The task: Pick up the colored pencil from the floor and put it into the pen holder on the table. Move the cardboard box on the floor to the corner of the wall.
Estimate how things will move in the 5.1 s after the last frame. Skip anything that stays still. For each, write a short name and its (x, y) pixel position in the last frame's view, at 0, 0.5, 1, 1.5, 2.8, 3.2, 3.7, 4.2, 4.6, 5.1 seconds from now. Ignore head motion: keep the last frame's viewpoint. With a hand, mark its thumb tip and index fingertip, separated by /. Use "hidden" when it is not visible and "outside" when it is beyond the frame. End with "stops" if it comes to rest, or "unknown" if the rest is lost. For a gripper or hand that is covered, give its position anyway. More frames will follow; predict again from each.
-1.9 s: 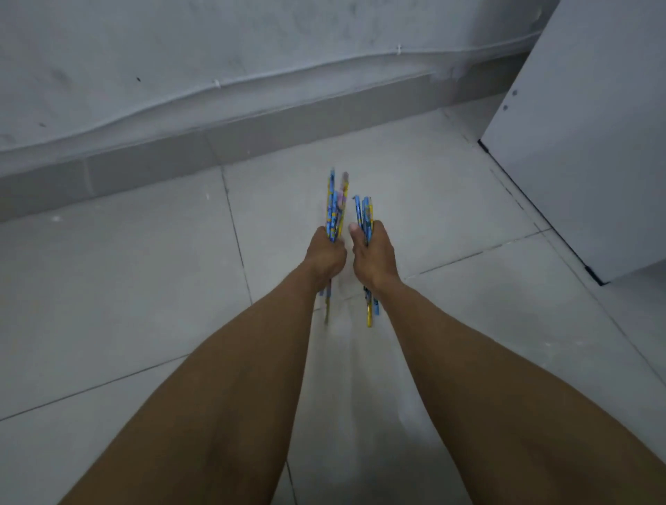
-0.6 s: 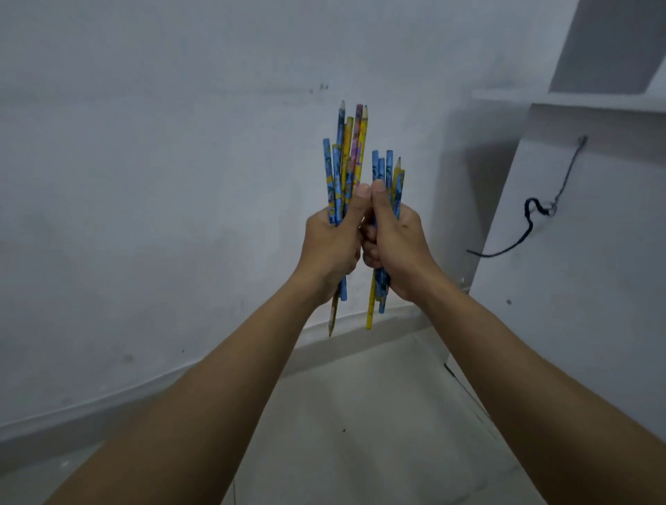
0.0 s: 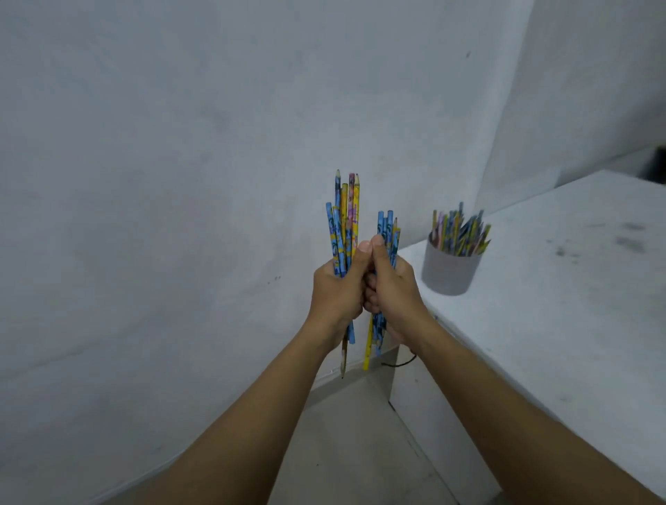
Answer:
bunch of blue, yellow and pink pencils: (344, 262) (466, 117) (473, 110) (464, 168) (460, 202) (451, 211) hidden hidden hidden hidden
bunch of mostly blue pencils: (382, 284) (539, 164) (545, 133) (506, 167) (478, 199) (463, 217) hidden hidden hidden hidden
left hand: (367, 244)/(375, 272) (507, 92)/(497, 143) (498, 95)/(491, 113) (481, 156)/(475, 168) (474, 194)/(472, 204) (461, 205)/(445, 198) (471, 216)/(461, 213) (477, 316)/(474, 308) (519, 480)/(519, 468) outside
right hand: (376, 237)/(369, 276) (536, 98)/(531, 160) (546, 94)/(530, 131) (499, 150)/(494, 153) (469, 177)/(462, 172) (461, 199)/(458, 193) (495, 209)/(488, 204) (495, 318)/(502, 300) outside/(595, 486) unknown

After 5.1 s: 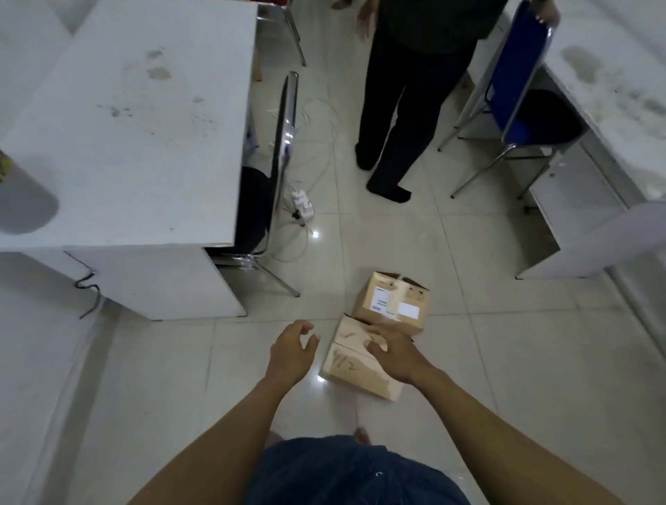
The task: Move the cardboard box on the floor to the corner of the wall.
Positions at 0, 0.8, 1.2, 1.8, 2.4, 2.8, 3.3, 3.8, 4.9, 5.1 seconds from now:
cardboard box with white labels and corrugated seam: (392, 302) (392, 302) (392, 302) (397, 302) (387, 307) (381, 318) (380, 326) (380, 328) (380, 412) (376, 479)
left hand: (317, 335)/(313, 329) (371, 322)/(363, 317) (391, 288)/(377, 283) (405, 273)/(388, 268) (399, 288)/(384, 286) (388, 314)/(374, 307) (378, 345)/(359, 337) (378, 342)/(363, 337) (380, 464)/(342, 471) outside
right hand: (364, 341)/(365, 328) (425, 325)/(431, 315) (418, 295)/(424, 285) (417, 291)/(422, 280) (408, 303)/(409, 295) (401, 312)/(402, 315) (382, 310)/(389, 290) (390, 314)/(385, 287) (412, 396)/(389, 354) (418, 461)/(384, 409)

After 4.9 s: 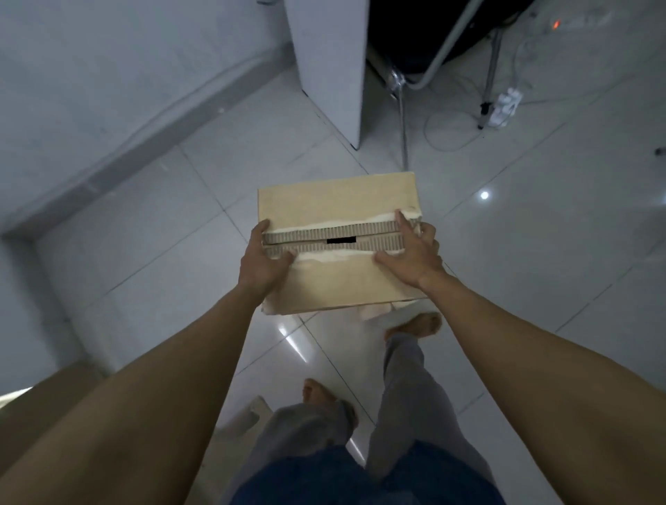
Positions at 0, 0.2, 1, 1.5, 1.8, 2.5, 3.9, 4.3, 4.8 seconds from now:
cardboard box with white labels and corrugated seam: (341, 244) (284, 248) (95, 229) outside outside (34, 229) (87, 239) (74, 242) (72, 244)
left hand: (294, 248)/(269, 221) (213, 273)/(181, 242) outside outside outside outside (55, 256)/(43, 255) (51, 252)/(38, 255) (17, 237)/(15, 234)
right hand: (373, 253)/(398, 210) (312, 263)/(335, 209) (64, 228)/(77, 165) outside outside outside (74, 220)/(70, 209) (63, 227)/(57, 211) (37, 227)/(35, 217)

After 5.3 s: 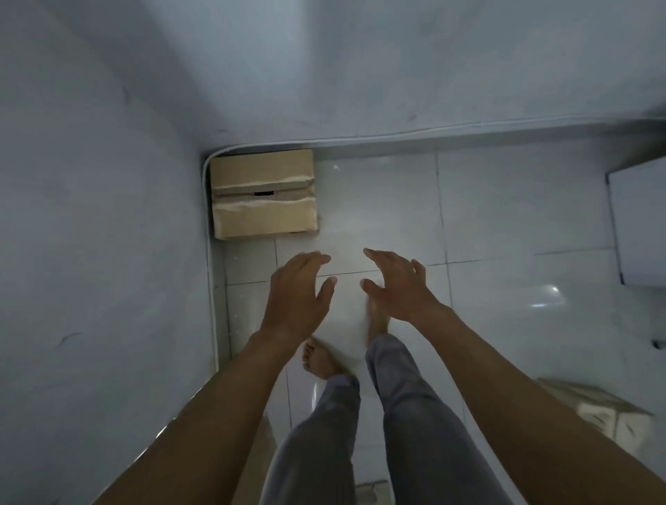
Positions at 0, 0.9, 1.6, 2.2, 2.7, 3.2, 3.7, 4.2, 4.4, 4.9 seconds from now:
cardboard box with torn top and handwriting: (595, 414) (595, 414) (595, 414) (595, 414) (595, 414) (587, 446) (582, 446) (607, 449) (621, 441) (650, 425)
left hand: (334, 276)/(328, 256) outside outside outside outside (630, 450)/(632, 422) (620, 447)/(625, 415) (641, 451)/(632, 411) (654, 452)/(636, 407) outside/(660, 414)
right hand: (363, 276)/(367, 246) outside/(645, 503) outside outside outside (616, 497)/(631, 504) (610, 494)/outside (665, 504)/outside outside outside

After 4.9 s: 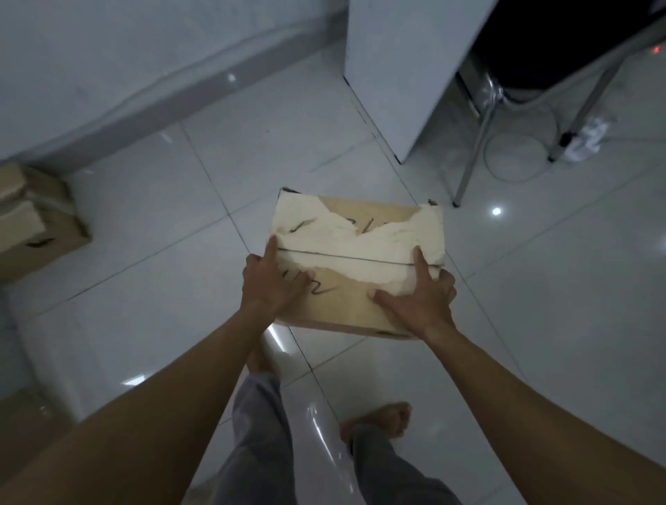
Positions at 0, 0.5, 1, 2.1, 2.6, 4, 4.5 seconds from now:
cardboard box with torn top and handwriting: (357, 262) (239, 181) outside outside outside outside outside
left hand: (314, 268)/(278, 237) (135, 181)/(66, 154) outside outside outside outside outside
right hand: (369, 289)/(421, 245) (224, 160)/(307, 88) outside outside outside outside outside

